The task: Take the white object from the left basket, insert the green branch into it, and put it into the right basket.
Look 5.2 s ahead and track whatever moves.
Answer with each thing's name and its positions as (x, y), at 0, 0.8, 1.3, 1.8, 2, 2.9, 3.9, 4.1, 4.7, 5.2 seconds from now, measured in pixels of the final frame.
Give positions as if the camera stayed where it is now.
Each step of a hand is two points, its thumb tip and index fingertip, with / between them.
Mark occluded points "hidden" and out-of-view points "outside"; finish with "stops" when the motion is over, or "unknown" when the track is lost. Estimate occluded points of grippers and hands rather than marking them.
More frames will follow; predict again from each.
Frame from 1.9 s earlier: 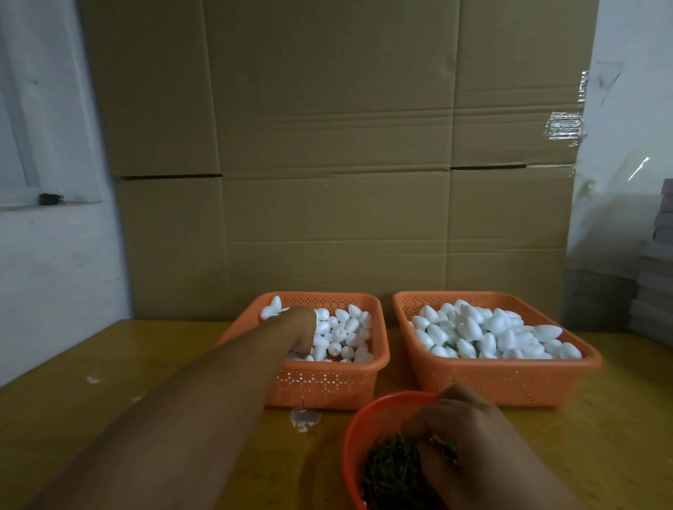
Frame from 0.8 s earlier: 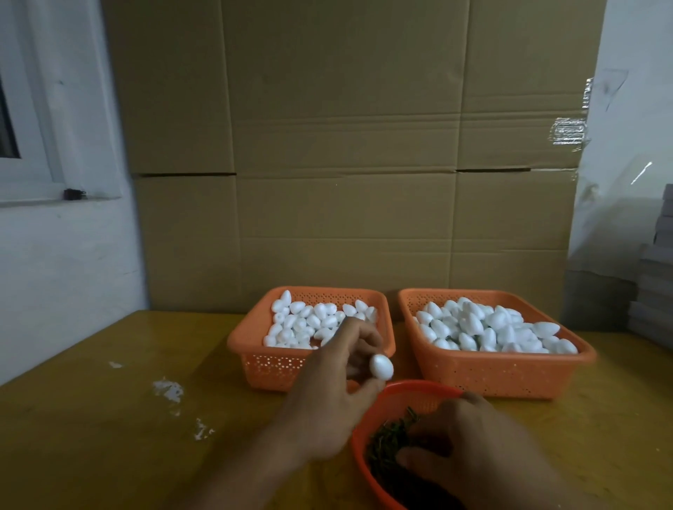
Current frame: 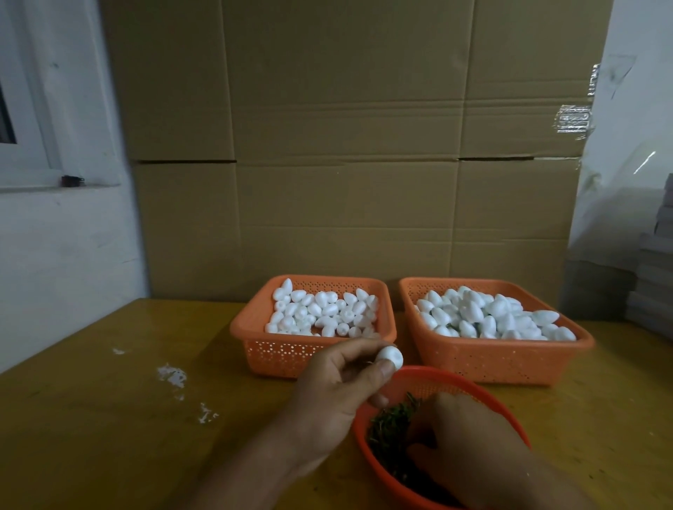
white foam bud: (389, 359) (374, 366) (372, 371) (378, 380) (382, 373) (389, 356) (458, 316) (483, 298) hidden hidden
short green stem: hidden (408, 364) (391, 376) (392, 382) (397, 378) hidden hidden (491, 307) hidden hidden
left hand: (394, 370)/(402, 348) (370, 344)/(391, 363) (367, 337)/(386, 381) (374, 342)/(390, 390) (385, 346)/(399, 379) (399, 359)/(404, 369) (413, 380)/(414, 365) (412, 383)/(414, 368) (421, 397)/(424, 381) (415, 391)/(418, 381)
right hand: (404, 442)/(403, 433) (406, 387)/(413, 366) (399, 388)/(395, 379) (396, 394)/(390, 389) (395, 394)/(393, 390) (389, 384)/(387, 386) (460, 338)/(459, 340) (493, 314)/(488, 326) (490, 311)/(499, 324) (469, 317)/(459, 307)

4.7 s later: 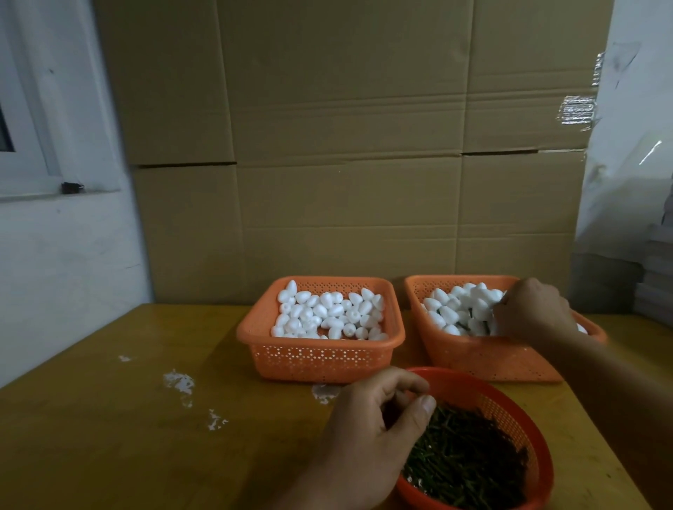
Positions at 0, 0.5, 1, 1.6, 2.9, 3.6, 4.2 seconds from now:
white foam bud: hidden hidden hidden hidden (377, 283) (406, 354) (409, 364)
left hand: (435, 400)/(438, 384) (428, 394)/(432, 383) (336, 294)/(341, 305) (341, 331)/(335, 322) (376, 282)/(379, 277) (408, 356)/(427, 341) (414, 371)/(426, 358)
right hand: (499, 309)/(508, 322) (479, 317)/(469, 306) (434, 389)/(424, 373) (445, 394)/(434, 380) (431, 391)/(421, 380) (422, 424)/(409, 413) (440, 456)/(440, 454)

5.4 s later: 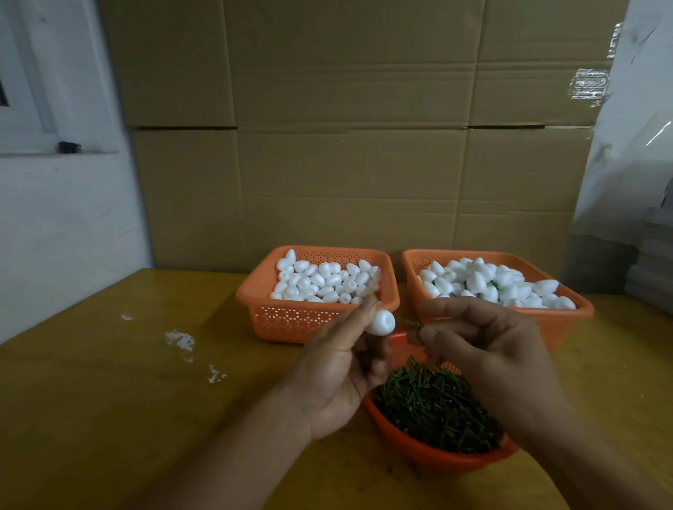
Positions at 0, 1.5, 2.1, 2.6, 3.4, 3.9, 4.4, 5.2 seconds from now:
white foam bud: (381, 323) (393, 322) (392, 322) (398, 308) hidden hidden hidden hidden
left hand: (383, 301)/(390, 318) (398, 322)/(408, 326) (403, 318)/(408, 338) (401, 313)/(420, 326) (426, 347)/(433, 345) (427, 342)/(398, 377) (329, 257)/(331, 267) (321, 300)/(316, 292)
right hand: (423, 335)/(419, 317) (404, 344)/(407, 350) (403, 341)/(398, 345) (409, 331)/(402, 341) (502, 282)/(509, 294) (490, 286)/(470, 278) (413, 354)/(397, 335) (412, 366)/(398, 351)

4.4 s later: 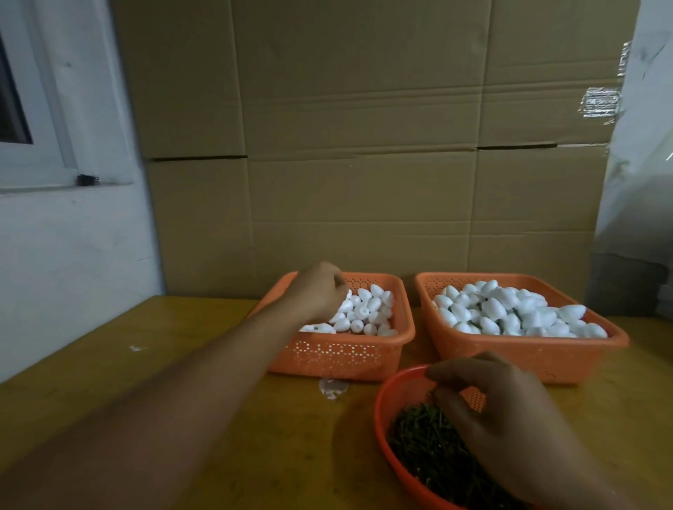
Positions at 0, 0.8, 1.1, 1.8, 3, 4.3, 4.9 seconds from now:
white foam bud: hidden hidden (352, 296) (406, 360) (392, 364) (409, 359) (405, 360)
short green stem: hidden hidden hidden hidden (422, 359) (424, 372) (442, 352)
left hand: (340, 285)/(342, 295) (331, 328)/(327, 320) (352, 293)/(357, 292) (396, 351)/(411, 326) (388, 345)/(406, 367) (412, 365)/(425, 370) (418, 365)/(425, 375)
right hand: (433, 395)/(415, 373) (432, 408)/(416, 390) (432, 408)/(417, 390) (423, 449)/(442, 446) (439, 379)/(431, 379) (422, 382)/(422, 392) (412, 382)/(410, 385)

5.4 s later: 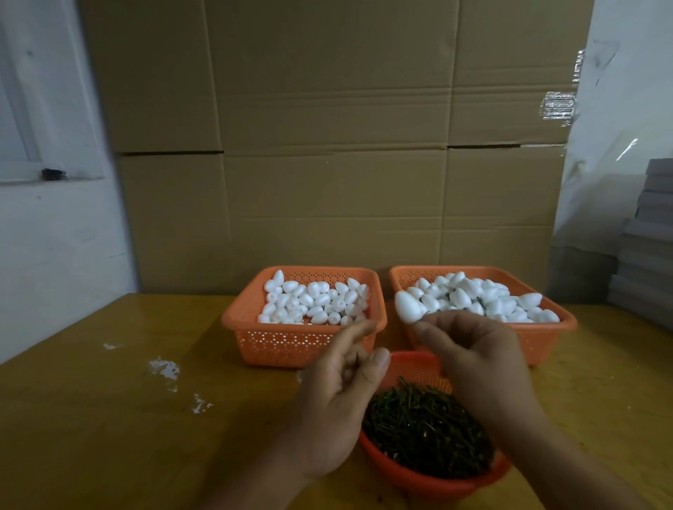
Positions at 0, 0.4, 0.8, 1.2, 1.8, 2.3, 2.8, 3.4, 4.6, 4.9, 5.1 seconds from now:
white foam bud: (409, 307) (489, 282) (489, 282) (487, 287) hidden hidden hidden hidden hidden hidden hidden
short green stem: (419, 322) (499, 290) hidden hidden hidden hidden hidden hidden hidden hidden hidden
white foam bud: hidden hidden hidden hidden hidden hidden hidden (363, 292) (397, 355) (388, 342) (379, 335)
left hand: (389, 358)/(391, 319) (408, 380)/(409, 364) (410, 382)/(410, 364) (406, 380)/(406, 363) (323, 277)/(327, 275) (327, 315)/(326, 303) (325, 314)/(326, 313) (362, 296)/(367, 288) (403, 369)/(404, 341) (390, 340)/(402, 341) (376, 333)/(394, 337)
right hand: (416, 325)/(413, 333) (495, 289)/(500, 310) (491, 291)/(503, 311) (508, 289)/(492, 295) (420, 371)/(400, 360) (420, 374)/(402, 360) (416, 381)/(397, 368) (409, 397)/(393, 378) (413, 413)/(405, 412) (416, 403)/(405, 406) (418, 375)/(405, 380)

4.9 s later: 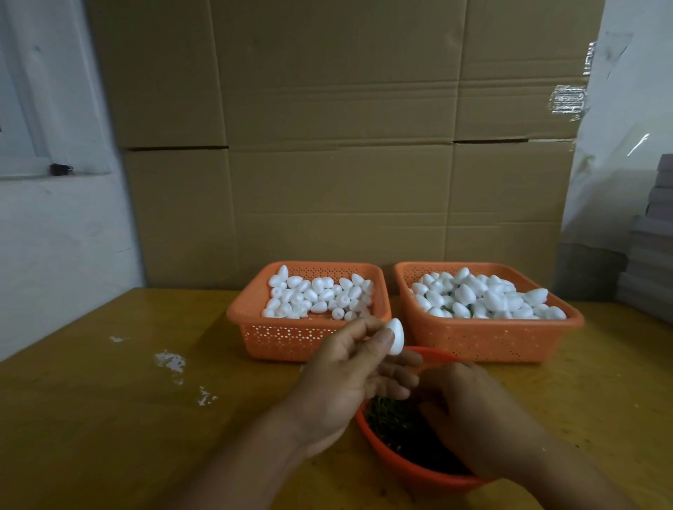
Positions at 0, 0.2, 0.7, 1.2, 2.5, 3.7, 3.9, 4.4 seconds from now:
white foam bud: (393, 336) (384, 329) (379, 336) (383, 339) (383, 331) (384, 324) (383, 322) (427, 280)
short green stem: hidden (413, 379) (400, 348) (399, 342) hidden hidden hidden (428, 296)
left hand: (395, 335)/(407, 335) (381, 327)/(399, 331) (374, 322)/(390, 334) (379, 321)/(399, 344) (384, 331)/(386, 325) (391, 324)/(401, 344) (392, 320)/(402, 345) (375, 322)/(395, 315)
right hand: (421, 397)/(410, 400) (422, 370)/(409, 375) (413, 349)/(414, 359) (413, 353)/(407, 342) (393, 353)/(388, 345) (389, 355)/(381, 358) (386, 353)/(380, 357) (429, 299)/(425, 306)

